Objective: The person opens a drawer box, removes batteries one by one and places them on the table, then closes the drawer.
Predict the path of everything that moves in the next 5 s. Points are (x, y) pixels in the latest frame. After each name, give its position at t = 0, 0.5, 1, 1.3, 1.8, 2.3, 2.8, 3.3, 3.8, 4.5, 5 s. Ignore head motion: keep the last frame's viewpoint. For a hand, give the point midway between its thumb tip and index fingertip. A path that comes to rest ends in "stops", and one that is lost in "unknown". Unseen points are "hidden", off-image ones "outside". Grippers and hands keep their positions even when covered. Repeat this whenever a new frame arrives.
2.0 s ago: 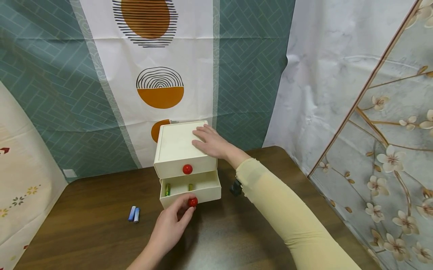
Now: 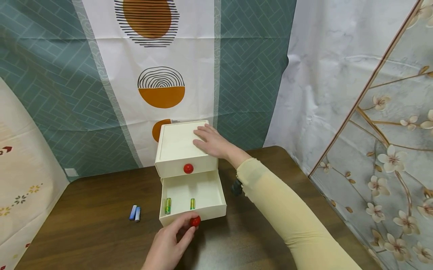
left hand: (196, 223) (196, 228) (196, 230) (197, 231) (197, 232) (194, 235) (187, 221) (186, 209) (190, 206) (194, 207) (193, 208)

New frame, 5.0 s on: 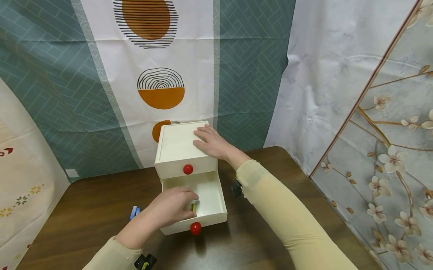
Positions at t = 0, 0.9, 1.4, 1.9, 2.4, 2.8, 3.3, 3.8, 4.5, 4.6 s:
green and gold battery: (194, 208) (199, 210) (218, 209) (218, 209) (218, 209) (218, 209) (219, 209) (214, 209) (213, 200) (213, 199)
left hand: (193, 209) (192, 212) (198, 209) (204, 209) (210, 209) (211, 210) (212, 210) (212, 211) (206, 201) (206, 199)

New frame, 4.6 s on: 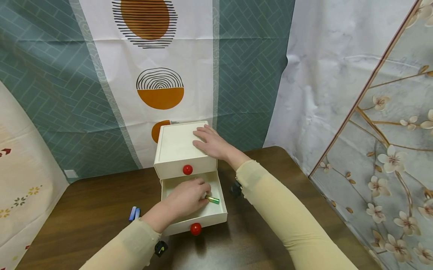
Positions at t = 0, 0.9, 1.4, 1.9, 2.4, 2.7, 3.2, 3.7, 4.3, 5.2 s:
green and gold battery: (212, 200) (215, 197) (219, 199) (220, 198) (217, 198) (217, 197) (211, 194) (200, 193) (185, 200) (161, 204)
left hand: (205, 199) (205, 197) (215, 200) (217, 200) (215, 198) (215, 199) (210, 195) (200, 193) (186, 199) (161, 204)

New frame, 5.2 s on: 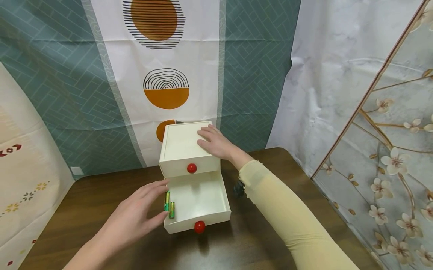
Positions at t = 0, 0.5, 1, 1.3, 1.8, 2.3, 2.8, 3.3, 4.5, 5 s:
green and gold battery: (167, 201) (156, 210) (148, 224) (144, 229) (139, 234) (139, 237) (138, 238) (139, 239) (142, 240) (142, 240)
left hand: (166, 202) (154, 212) (147, 226) (142, 230) (138, 236) (138, 240) stops

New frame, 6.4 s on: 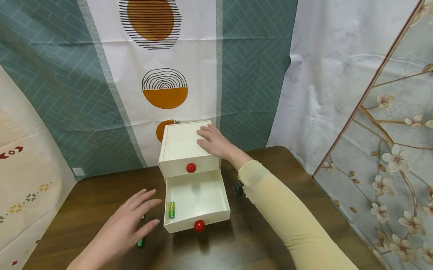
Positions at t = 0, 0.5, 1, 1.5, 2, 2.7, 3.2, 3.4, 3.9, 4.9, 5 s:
left hand: (158, 214) (166, 208) (170, 206) (173, 207) (174, 209) (174, 210) (174, 212) (173, 212) (171, 211) (168, 209) (168, 208)

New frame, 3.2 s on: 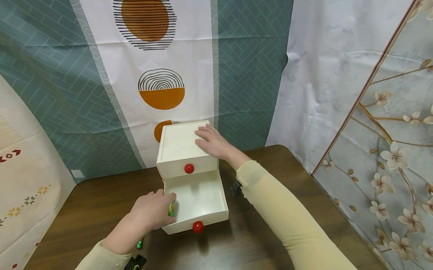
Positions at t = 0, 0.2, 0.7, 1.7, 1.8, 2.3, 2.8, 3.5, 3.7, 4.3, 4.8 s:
green and gold battery: (171, 210) (171, 210) (171, 210) (171, 208) (171, 207) (169, 203) (166, 202) (159, 204) (155, 206) (148, 213) (147, 221)
left hand: (172, 213) (171, 213) (169, 212) (166, 210) (166, 209) (167, 207) (163, 204) (157, 205) (153, 206) (146, 217) (145, 222)

